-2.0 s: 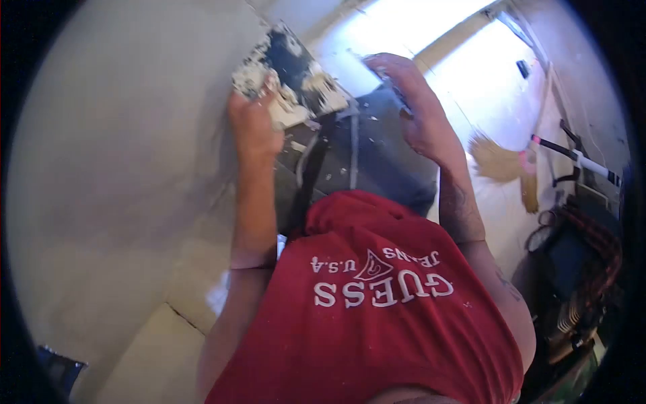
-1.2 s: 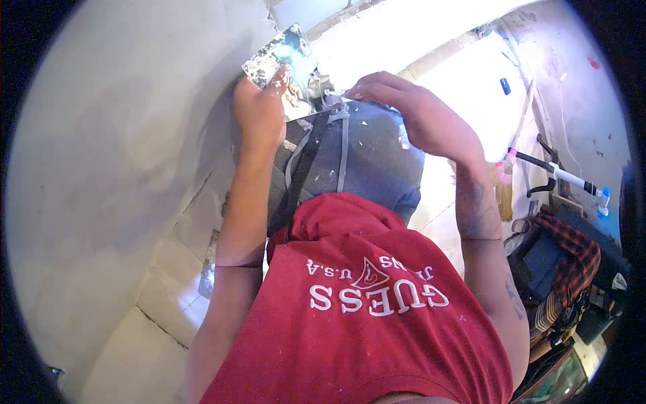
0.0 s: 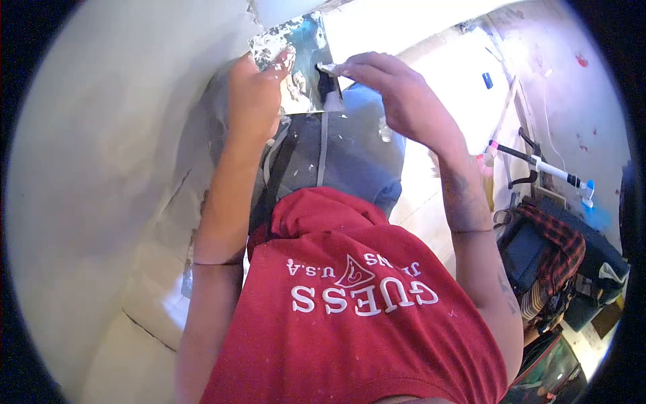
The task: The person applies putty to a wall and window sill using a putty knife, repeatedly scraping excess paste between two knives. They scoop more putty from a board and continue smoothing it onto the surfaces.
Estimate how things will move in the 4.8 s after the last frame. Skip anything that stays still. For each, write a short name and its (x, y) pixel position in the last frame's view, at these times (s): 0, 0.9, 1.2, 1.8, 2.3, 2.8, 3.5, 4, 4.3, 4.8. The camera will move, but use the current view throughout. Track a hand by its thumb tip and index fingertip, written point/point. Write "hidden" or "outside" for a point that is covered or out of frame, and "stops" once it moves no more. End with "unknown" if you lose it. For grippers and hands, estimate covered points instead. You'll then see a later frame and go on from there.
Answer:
putty-caked flat metal scraper blade: (298, 65) (281, 67) (290, 71) (285, 69) (267, 63) (263, 65) (255, 65) (269, 65) (264, 65) (250, 75)
dark flat metal scraper blade: (341, 73) (363, 81) (321, 82) (331, 82) (307, 90) (303, 91) (309, 101) (328, 71) (358, 68) (326, 117)
left hand: (290, 59)/(291, 48) (264, 72)/(263, 56) (284, 66)/(282, 54) (274, 70)/(272, 56) (262, 63)/(259, 55) (258, 64)/(254, 53) (248, 61)/(244, 48) (244, 66)/(247, 51) (251, 58)/(250, 43) (237, 70)/(235, 59)
right hand: (384, 88)/(350, 69) (393, 102)/(360, 68) (363, 103)/(325, 79) (363, 100)/(327, 66) (363, 110)/(312, 88) (358, 105)/(308, 87) (361, 112)/(314, 96) (355, 95)/(316, 65) (385, 91)/(342, 54) (370, 126)/(328, 106)

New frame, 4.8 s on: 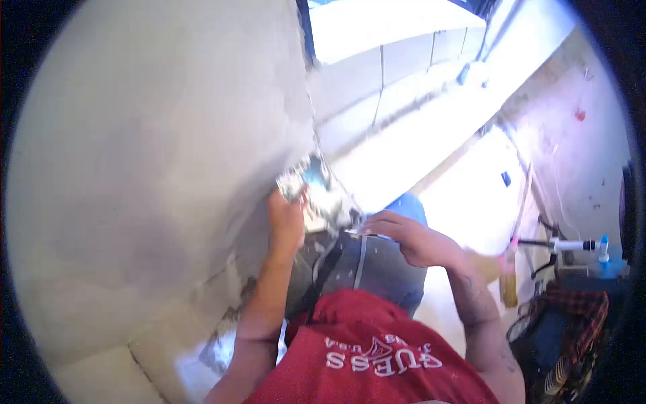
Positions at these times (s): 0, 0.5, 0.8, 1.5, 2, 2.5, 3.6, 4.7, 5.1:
putty-caked flat metal scraper blade: (317, 194) (338, 221) stops
dark flat metal scraper blade: (367, 233) (354, 30) (324, 11) (319, 78) (305, 36) (324, 37) (291, 15) (302, 57) (319, 44)
left hand: (309, 189)/(307, 179) (333, 216)/(336, 209) stops
right hand: (396, 241)/(369, 226) (372, 56)/(336, 10) (342, 27)/outside (322, 83)/(300, 61) (298, 54)/(277, 35) (319, 51)/(297, 30) (290, 36)/(255, 12) (292, 77)/(275, 58) (310, 60)/(288, 43)

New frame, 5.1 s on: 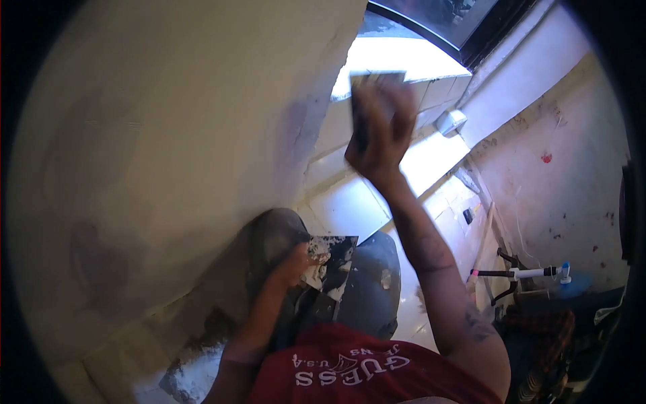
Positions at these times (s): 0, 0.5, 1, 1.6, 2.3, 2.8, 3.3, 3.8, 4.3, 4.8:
putty-caked flat metal scraper blade: (330, 264) (330, 263) (327, 254) (356, 243) (330, 236) (341, 253) stops
dark flat metal scraper blade: (371, 103) (332, 131) (412, 218) (394, 242) (372, 268) (462, 85) (440, 16) (372, 70) (404, 9) (398, 84)
left hand: (325, 258)/(326, 249) (318, 263)/(324, 248) (310, 254)/(309, 231) (346, 244)/(340, 228) (331, 229)/(327, 220) (345, 252)/(342, 240) stops
right hand: (350, 113)/(349, 96) (320, 144)/(313, 125) (416, 237)/(420, 201) (377, 261)/(378, 238) (395, 280)/(371, 268) (457, 121)/(473, 62) (444, 56)/outside (350, 87)/(347, 50) (376, 31)/outside (369, 95)/(376, 67)

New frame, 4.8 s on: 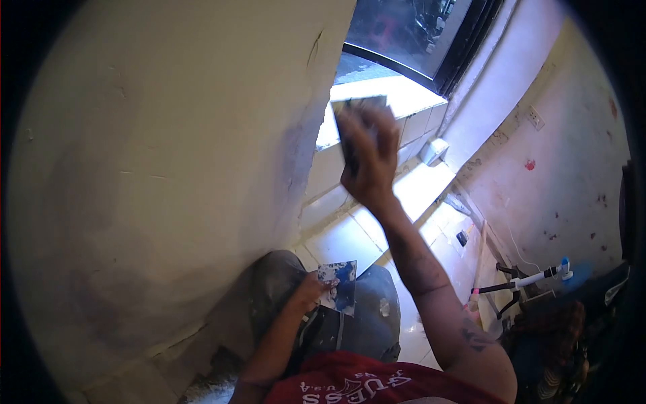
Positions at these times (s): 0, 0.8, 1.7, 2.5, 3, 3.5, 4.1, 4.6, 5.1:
putty-caked flat metal scraper blade: (337, 286) (337, 286) (335, 285) (326, 289) (298, 313) (289, 308) (305, 289) (310, 281) (319, 280)
dark flat metal scraper blade: (357, 127) (351, 135) (327, 210) (370, 278) (405, 223) (393, 170) (390, 78) (382, 89) (364, 108)
left hand: (337, 281)/(335, 271) (337, 281)/(334, 271) (332, 282)/(325, 271) (313, 294)/(306, 272) (288, 310)/(292, 298) (276, 312)/(274, 299) (299, 287)/(302, 274) (304, 284)/(309, 269) (307, 283)/(312, 267)
right hand: (337, 140)/(335, 117) (338, 147)/(333, 126) (334, 224)/(318, 209) (382, 297)/(377, 272) (412, 237)/(399, 221) (396, 182)/(389, 165) (375, 90)/(375, 82) (369, 104)/(389, 69) (348, 127)/(366, 86)

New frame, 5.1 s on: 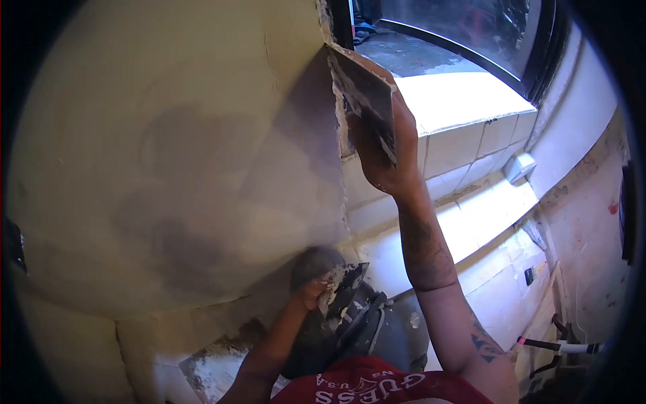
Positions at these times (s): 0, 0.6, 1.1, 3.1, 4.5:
putty-caked flat metal scraper blade: (343, 288) (343, 289) (343, 292) (369, 266) (205, 351)
dark flat metal scraper blade: (365, 99) (365, 134) (357, 160) (447, 273) (432, 238)
left hand: (328, 287)/(340, 273) (329, 293)/(338, 279) (331, 292)/(340, 281) (358, 282)/(359, 263) (198, 357)/(198, 351)
right hand: (353, 125)/(353, 68) (357, 152)/(352, 106) (342, 177)/(348, 136) (435, 290)/(437, 278) (441, 239)/(430, 231)

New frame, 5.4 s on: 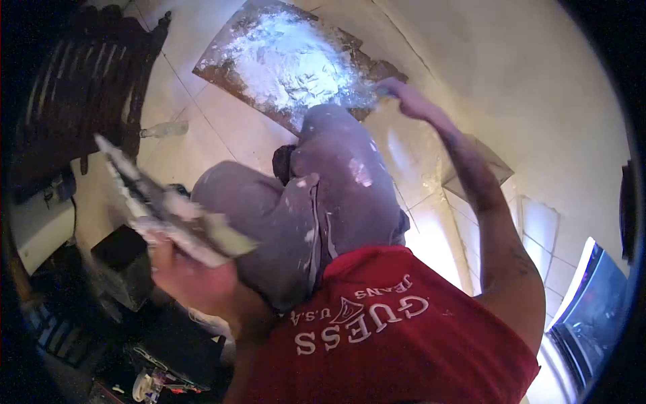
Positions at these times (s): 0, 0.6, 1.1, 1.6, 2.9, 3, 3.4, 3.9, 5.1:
putty-caked flat metal scraper blade: (172, 210) (162, 274) (152, 243) (156, 211) (154, 210) (156, 206) (162, 193) (172, 180) (182, 172)
dark flat metal scraper blade: (378, 91) (332, 80) (315, 74) (319, 73) (323, 70) (324, 69) (323, 67) (326, 81) (329, 84)
left hand: (171, 218)/(165, 206) (164, 278)/(155, 271) (174, 245)/(154, 243) (165, 221)/(155, 219) (163, 222)/(150, 219) (167, 216)/(154, 214) (182, 198)/(161, 197) (191, 195)/(171, 193) (187, 197)/(164, 192)
right hand: (396, 94)/(380, 81) (326, 90)/(319, 85) (320, 70)/(311, 72) (322, 76)/(314, 75) (331, 70)/(323, 69) (331, 70)/(325, 69) (330, 69)/(321, 67) (333, 80)/(330, 76) (323, 86)/(316, 82)

